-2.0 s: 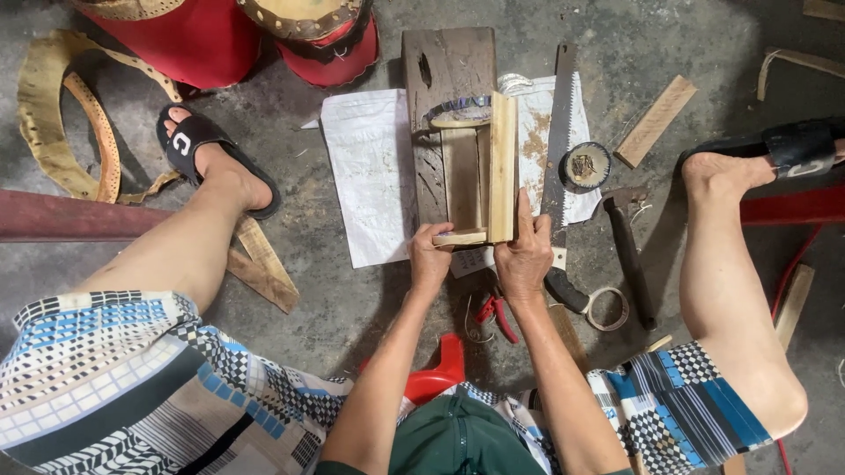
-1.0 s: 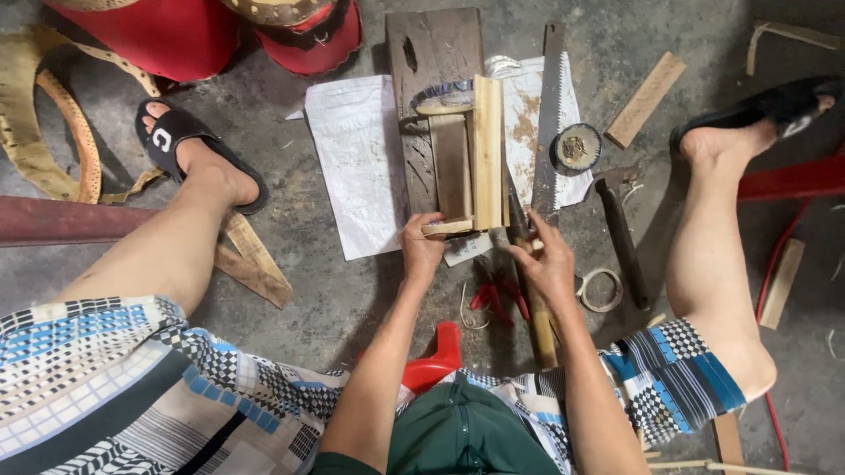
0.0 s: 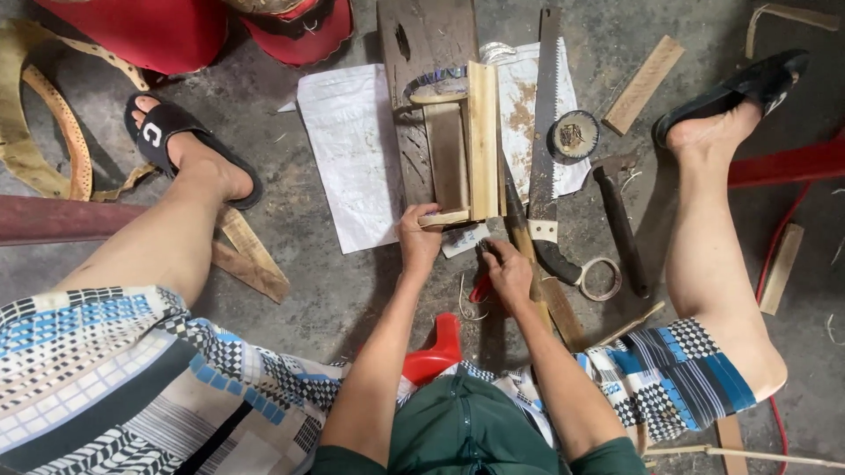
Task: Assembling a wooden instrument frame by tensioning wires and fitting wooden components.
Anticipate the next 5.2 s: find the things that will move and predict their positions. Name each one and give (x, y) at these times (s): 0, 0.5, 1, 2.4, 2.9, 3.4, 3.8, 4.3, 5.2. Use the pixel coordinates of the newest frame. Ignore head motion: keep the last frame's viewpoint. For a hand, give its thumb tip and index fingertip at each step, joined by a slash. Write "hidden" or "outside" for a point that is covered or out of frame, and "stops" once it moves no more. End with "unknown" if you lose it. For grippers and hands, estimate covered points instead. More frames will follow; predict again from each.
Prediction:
red-handled pliers: (485, 278) (485, 278) (485, 278) (491, 262) hidden hidden hidden (510, 281) (510, 281)
right hand: (483, 255)/(486, 242) (484, 248)/(482, 246) (477, 253)/(491, 245) (487, 268)/(502, 263) (485, 237)/(489, 239) (497, 233)/(501, 230) (479, 229)/(482, 227) (474, 219)/(470, 226) (480, 227)/(473, 234)

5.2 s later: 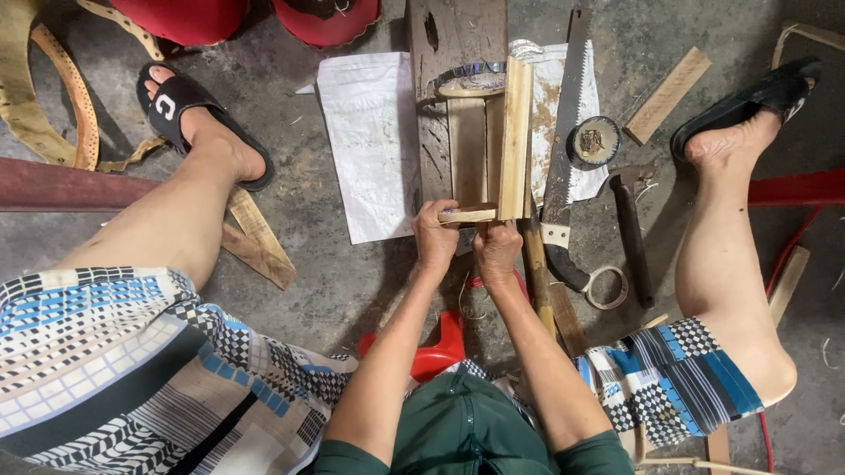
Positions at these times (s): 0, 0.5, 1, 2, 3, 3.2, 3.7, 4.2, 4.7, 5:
red-handled pliers: (516, 282) (516, 282) hidden hidden hidden (496, 267) (519, 279) (490, 250) stops
left hand: (458, 213)/(457, 206) (458, 212)/(457, 205) (464, 234)/(456, 234) (466, 227)/(462, 231) (466, 217)/(464, 231) stops
right hand: (488, 226)/(481, 232) (486, 225)/(482, 235) (484, 226)/(483, 236) (481, 226)/(481, 242) (491, 229)/(491, 228) (489, 287)/(518, 261) (511, 302)/(527, 288) (488, 251)/(501, 240) (491, 252)/(506, 238) (495, 248)/(508, 238)

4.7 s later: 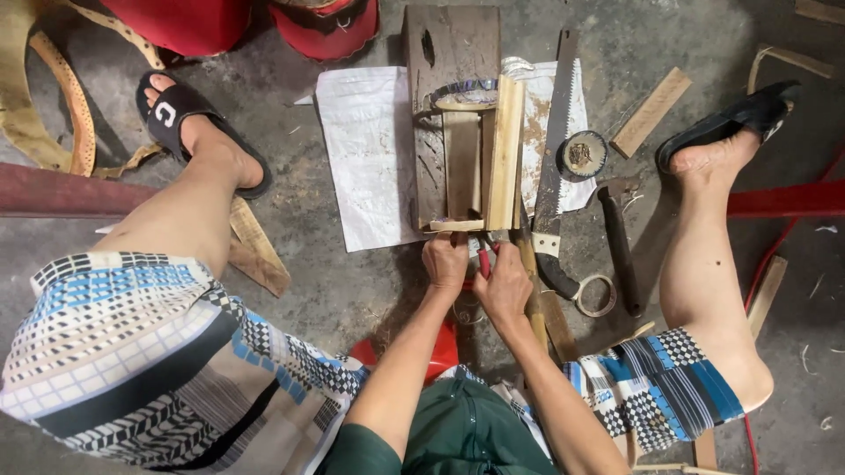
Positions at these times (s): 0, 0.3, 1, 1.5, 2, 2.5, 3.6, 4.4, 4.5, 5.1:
red-handled pliers: (486, 259) (488, 259) (485, 257) (485, 259) (481, 254) (480, 253) (484, 251) (488, 251) (480, 251) (526, 278)
left hand: (461, 231)/(458, 245) (460, 230)/(458, 246) (461, 227)/(458, 240) (460, 230)/(456, 245) (460, 231)/(456, 245) (449, 242)/(445, 237) (443, 214)/(450, 219) (442, 211)/(448, 218) (442, 211)/(449, 215) (450, 213)/(453, 216)
right hand: (483, 263)/(496, 250) (486, 259)/(498, 250) (482, 264)/(493, 250) (482, 269)/(495, 251) (475, 265)/(489, 255) (475, 257)/(489, 248) (480, 262)/(493, 245) (484, 257)/(497, 242) (473, 255)/(489, 247) (508, 294)/(516, 285)

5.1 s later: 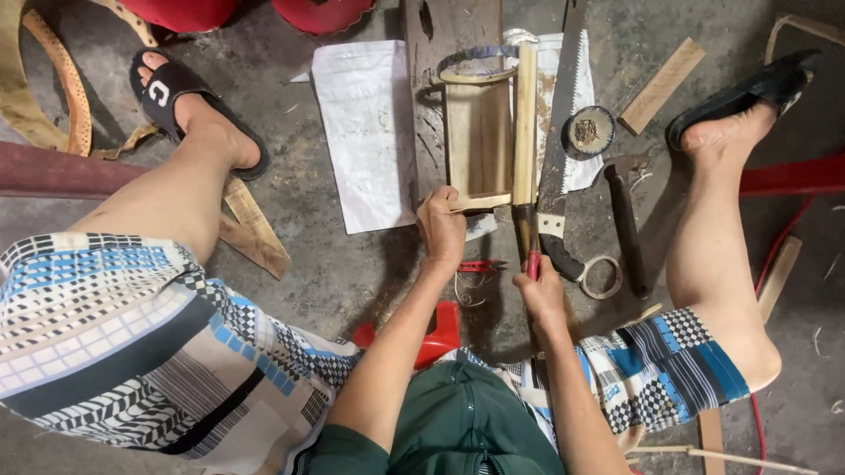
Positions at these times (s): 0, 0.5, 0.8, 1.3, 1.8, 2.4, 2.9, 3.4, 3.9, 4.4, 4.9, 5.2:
wooden slat drum frame with hoops: (487, 128) (493, 130) (493, 131) (481, 131) (491, 115) (499, 81) (507, 110) (503, 164) (499, 156) (435, 124) (448, 123) (447, 123)
red-handled pliers: (533, 261) (525, 260) (492, 255) (488, 256) (485, 271) stops
left hand: (456, 195)/(458, 198) (469, 196)/(453, 187) (470, 197)/(451, 185) (464, 204)/(449, 187) (473, 184)/(449, 165) (484, 116)/(488, 139) (520, 220)/(512, 162) (413, 149)/(408, 141) (447, 198)/(441, 188) (430, 190)/(409, 184) (436, 210)/(423, 201) (438, 207)/(423, 197)
right hand: (516, 278)/(524, 269) (508, 271)/(513, 265) (475, 271)/(495, 267) (482, 265)/(503, 262) (518, 188)/(540, 169) (528, 173)/(556, 118) (535, 170)/(549, 152) (554, 209)/(556, 185) (592, 149)/(566, 153) (499, 194)/(498, 165) (485, 193)/(480, 172) (488, 189)/(482, 172)

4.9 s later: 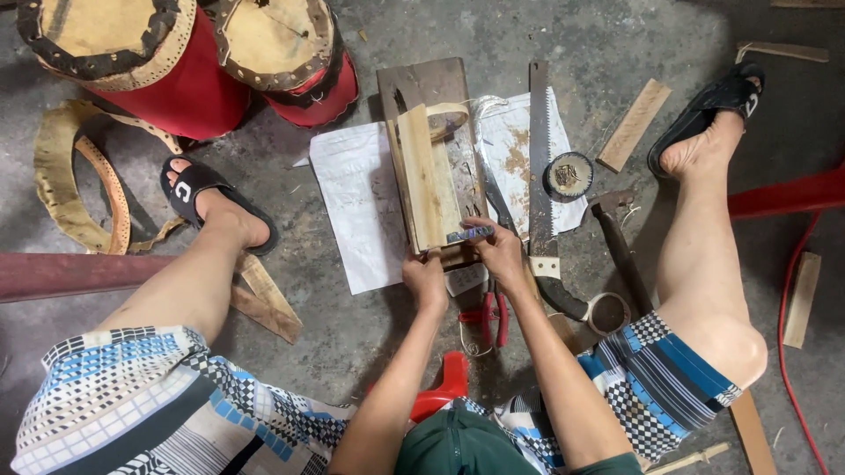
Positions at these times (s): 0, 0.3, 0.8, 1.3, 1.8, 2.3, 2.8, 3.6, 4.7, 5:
left hand: (435, 255)/(422, 248) (435, 252)/(421, 244) (434, 251)/(424, 242) (433, 251)/(424, 245) (434, 249)/(426, 244) (455, 266)/(452, 248) (460, 254)/(458, 247) (459, 252)/(458, 240) (458, 263)/(451, 267) (467, 253)/(458, 266)
right hand: (471, 237)/(464, 218) (474, 233)/(466, 218) (475, 235)/(468, 223) (476, 235)/(468, 222) (476, 235)/(468, 224) (477, 235)/(470, 222) (588, 189)/(586, 180) (568, 172)/(576, 168) (570, 174)/(576, 165) (566, 176)/(572, 176)

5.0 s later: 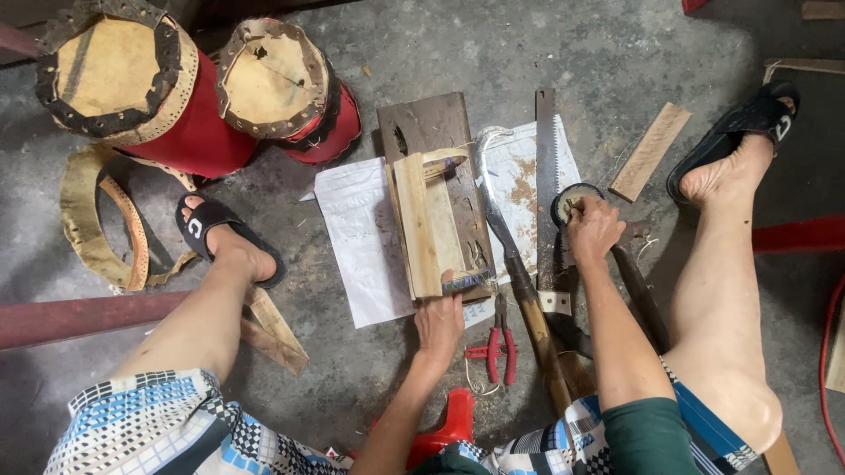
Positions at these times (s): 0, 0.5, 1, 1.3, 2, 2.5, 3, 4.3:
wooden slat drum frame with hoops: (430, 223) (430, 224) (434, 217) (432, 220) (425, 213) (421, 206) (422, 208) (428, 204)
left hand: (466, 297)/(457, 308) (459, 299)/(453, 305) (451, 298)/(447, 295) (445, 291)/(409, 286) (431, 278)/(412, 267) (434, 279)/(407, 262) (430, 281)/(404, 269) (439, 288)/(404, 271)
right hand: (574, 210)/(579, 209) (579, 201)/(583, 200) (546, 247)/(548, 241) (483, 285)/(485, 279) (468, 283)/(468, 279) (467, 277)/(471, 266) (463, 275)/(468, 282) (468, 269)/(471, 275)

